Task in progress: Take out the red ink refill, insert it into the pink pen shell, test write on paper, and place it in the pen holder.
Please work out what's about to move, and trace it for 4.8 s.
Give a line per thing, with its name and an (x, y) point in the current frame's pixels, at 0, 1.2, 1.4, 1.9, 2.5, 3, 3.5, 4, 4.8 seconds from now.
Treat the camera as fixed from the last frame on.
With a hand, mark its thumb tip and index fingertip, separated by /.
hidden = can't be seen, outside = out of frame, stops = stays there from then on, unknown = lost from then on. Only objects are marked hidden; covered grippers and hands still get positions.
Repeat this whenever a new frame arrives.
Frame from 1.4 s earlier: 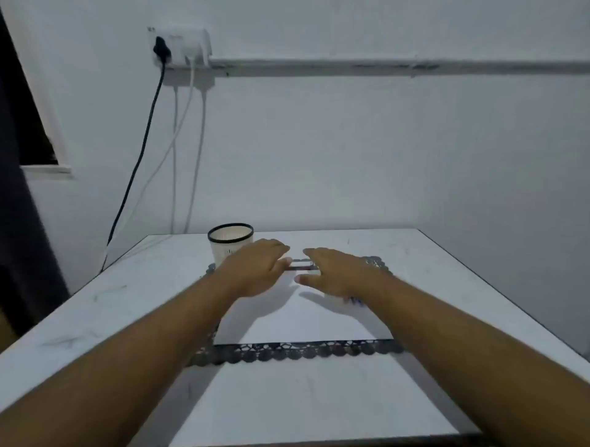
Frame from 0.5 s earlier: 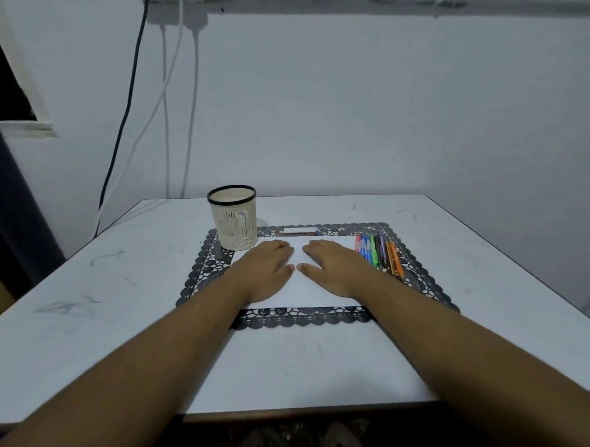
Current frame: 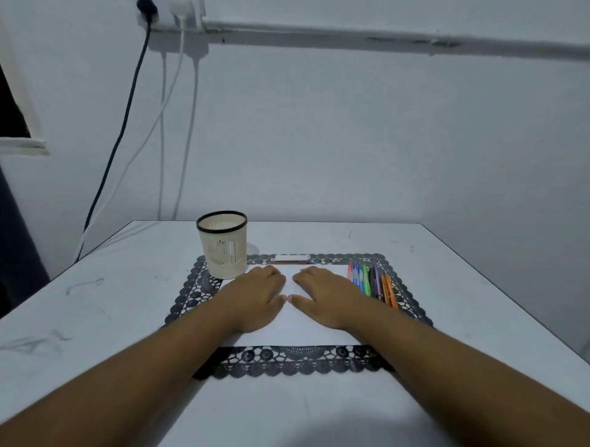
pink pen: (350, 274) (346, 282) (342, 282) (331, 267) (291, 280) (278, 270) (280, 269) (274, 269) (278, 274)
small clear pen cap: hidden hidden hidden hidden hidden hidden (306, 267) (311, 290) hidden
left hand: (281, 293)/(276, 289) (284, 296)/(286, 276) (285, 296)/(286, 276) (287, 296)/(287, 276) (288, 280)/(285, 277) (271, 270)/(274, 265) (273, 268)/(275, 267) (268, 269)/(270, 269) (271, 274)/(274, 276)
right hand: (291, 295)/(296, 276) (347, 279)/(353, 289) (345, 279)/(354, 288) (333, 275)/(346, 284) (295, 272)/(296, 280) (313, 261)/(307, 266) (309, 267)/(308, 268) (312, 287)/(310, 289) (309, 272)/(309, 276)

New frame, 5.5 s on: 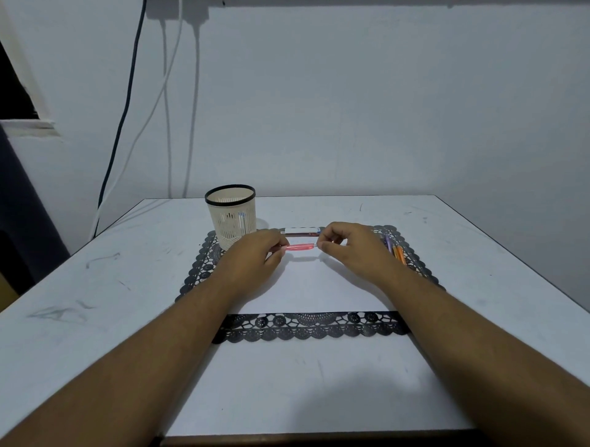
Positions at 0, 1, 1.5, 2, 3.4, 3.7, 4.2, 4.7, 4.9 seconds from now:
pink pen: (289, 248) (289, 256) (303, 271) (306, 269) (301, 262) (298, 259) stops
red refill case: (301, 234) (301, 234) (301, 234) (301, 234) (294, 232) (300, 216) (291, 235) (289, 229) (294, 229)
small dark pen plug: (316, 245) (326, 257) stops
left hand: (282, 247)/(285, 249) (284, 252)/(287, 254) (296, 268)/(303, 266) (300, 267)/(303, 263) (301, 269)/(300, 262) (295, 259)/(297, 254) (290, 241)/(294, 227) (285, 235)/(290, 226) (286, 238)/(294, 230)
right hand: (321, 243)/(320, 246) (334, 252)/(331, 257) (327, 252)/(325, 256) (334, 242)/(328, 247) (311, 229)/(306, 230) (318, 215)/(313, 217) (303, 229)/(301, 227) (307, 228)/(300, 218) (312, 221)/(303, 219)

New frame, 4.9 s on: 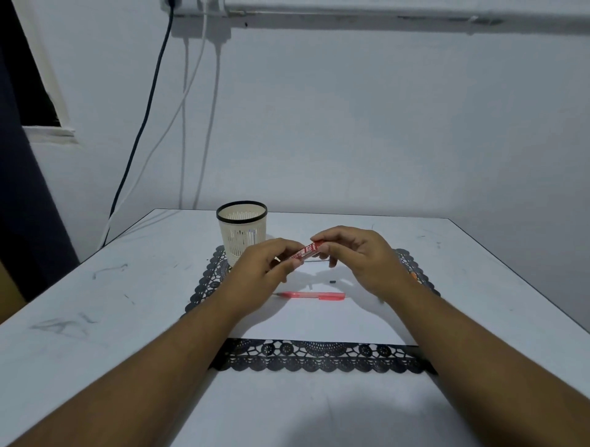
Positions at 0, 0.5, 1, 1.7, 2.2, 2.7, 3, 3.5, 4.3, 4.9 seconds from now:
red refill case: (306, 252) (300, 246) (298, 243) (292, 241) (289, 244) (291, 248) (295, 253) (309, 254) (292, 240) (292, 240)
left hand: (297, 260)/(306, 252) (292, 249)/(299, 239) (295, 245)/(298, 236) (284, 238)/(289, 233) (281, 240)/(286, 237) (282, 244)/(288, 244) (285, 248)/(290, 248) (310, 277)/(310, 242) (295, 241)/(297, 229) (294, 244)/(300, 234)
right hand: (325, 244)/(315, 242) (316, 243)/(313, 246) (309, 253)/(303, 253) (308, 252)/(300, 252) (303, 263)/(290, 252) (306, 263)/(293, 259) (308, 259)/(296, 257) (320, 238)/(318, 241) (304, 249)/(294, 256) (305, 252)/(294, 254)

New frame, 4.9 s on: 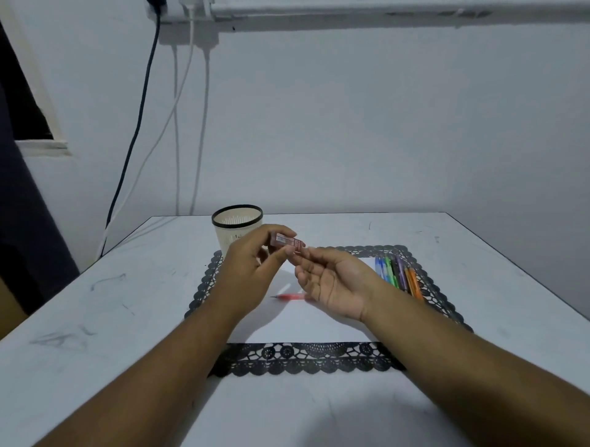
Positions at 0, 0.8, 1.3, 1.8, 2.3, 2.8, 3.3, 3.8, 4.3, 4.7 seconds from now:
pink pen: (297, 297) (297, 297) (297, 297) (297, 297) (297, 297) (297, 297) (297, 297) (297, 297) (297, 297) (352, 293)
red refill case: (288, 242) (298, 248) (295, 245) (297, 250) (297, 254) (298, 258) (291, 244) (312, 250) stops
left hand: (290, 247)/(295, 236) (292, 257)/(293, 246) (287, 254)/(289, 246) (292, 265)/(289, 255) (293, 271)/(294, 260) (296, 275)/(298, 258) (292, 248)/(293, 223) (300, 250)/(302, 254) (309, 251)/(312, 235) (311, 290)/(313, 285)
right hand: (302, 253)/(291, 256) (317, 241)/(314, 245) (326, 233)/(321, 239) (318, 237)/(319, 235) (318, 230)/(323, 232) (324, 219)/(324, 221) (360, 213)/(360, 216) (369, 220)/(368, 220) (365, 223)/(364, 220) (356, 230)/(354, 225)

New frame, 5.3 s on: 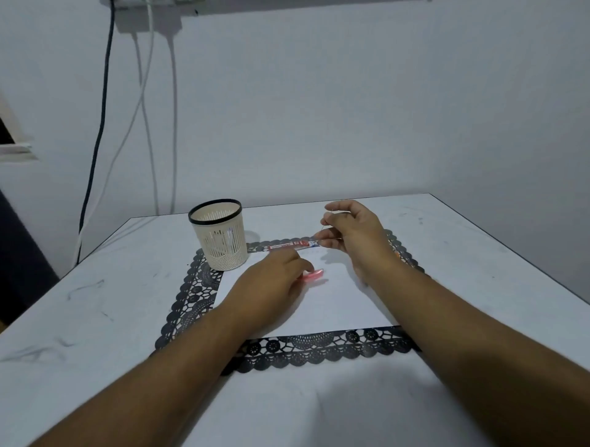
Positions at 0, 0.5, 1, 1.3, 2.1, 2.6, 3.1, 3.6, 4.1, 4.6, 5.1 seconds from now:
pink pen: (307, 277) (275, 243) (281, 248) (281, 248) (280, 247) (281, 248) (280, 248) (272, 246) (270, 249) (267, 248) (253, 248)
left hand: (309, 277)/(313, 269) (277, 245)/(280, 256) (281, 248)/(284, 257) (281, 247)/(285, 257) (282, 247)/(285, 257) (282, 247)/(285, 257) (282, 244)/(284, 256) (276, 243)/(277, 257) (275, 245)/(275, 259) (271, 243)/(268, 258) (264, 239)/(247, 265)
right hand: (328, 217)/(326, 210) (315, 210)/(316, 205) (309, 216)/(310, 211) (309, 218)/(311, 211) (306, 217)/(308, 216) (304, 220)/(306, 219) (295, 235)/(288, 243) (291, 276)/(299, 278) (285, 279)/(289, 278) (309, 253)/(302, 257) (321, 243)/(311, 244)

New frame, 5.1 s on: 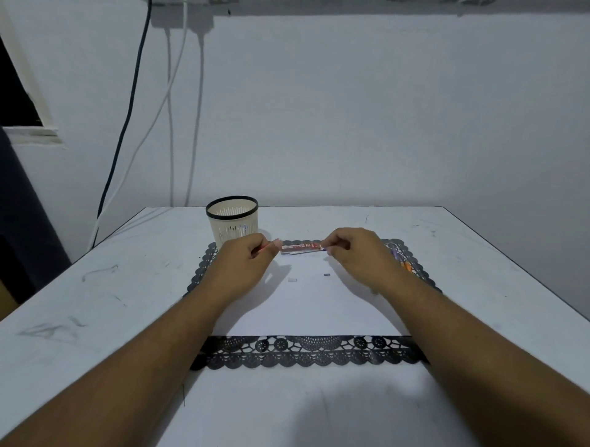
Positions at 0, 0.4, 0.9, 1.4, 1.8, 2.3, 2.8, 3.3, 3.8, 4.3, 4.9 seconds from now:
pink pen: (267, 246) (271, 247) (275, 248) (279, 252) (282, 254) (282, 254) (273, 256) (281, 260) stops
small clear pen cap: (292, 279) (289, 284) (300, 303) hidden hidden hidden hidden hidden hidden hidden hidden
small dark pen plug: (326, 275) (326, 275) (326, 275) (326, 275) (326, 275) (326, 275) (326, 275) hidden hidden hidden (299, 255)
left hand: (279, 238)/(260, 262) (265, 234)/(244, 259) (278, 241)/(251, 267) (283, 245)/(253, 267) (287, 248)/(254, 273) (287, 248)/(256, 274) (282, 250)/(275, 273) (286, 255)/(277, 272) (292, 262)/(282, 271) (294, 267)/(280, 277) (292, 265)/(280, 278)
right hand: (333, 247)/(324, 247) (293, 285)/(288, 281) (307, 314)/(307, 301) (306, 312)/(314, 306) (307, 301)/(317, 301) (317, 297)/(330, 303) (356, 253)/(335, 258) (325, 271)/(326, 274) (324, 257)/(318, 260) (310, 257)/(309, 256) (299, 256)/(302, 257)

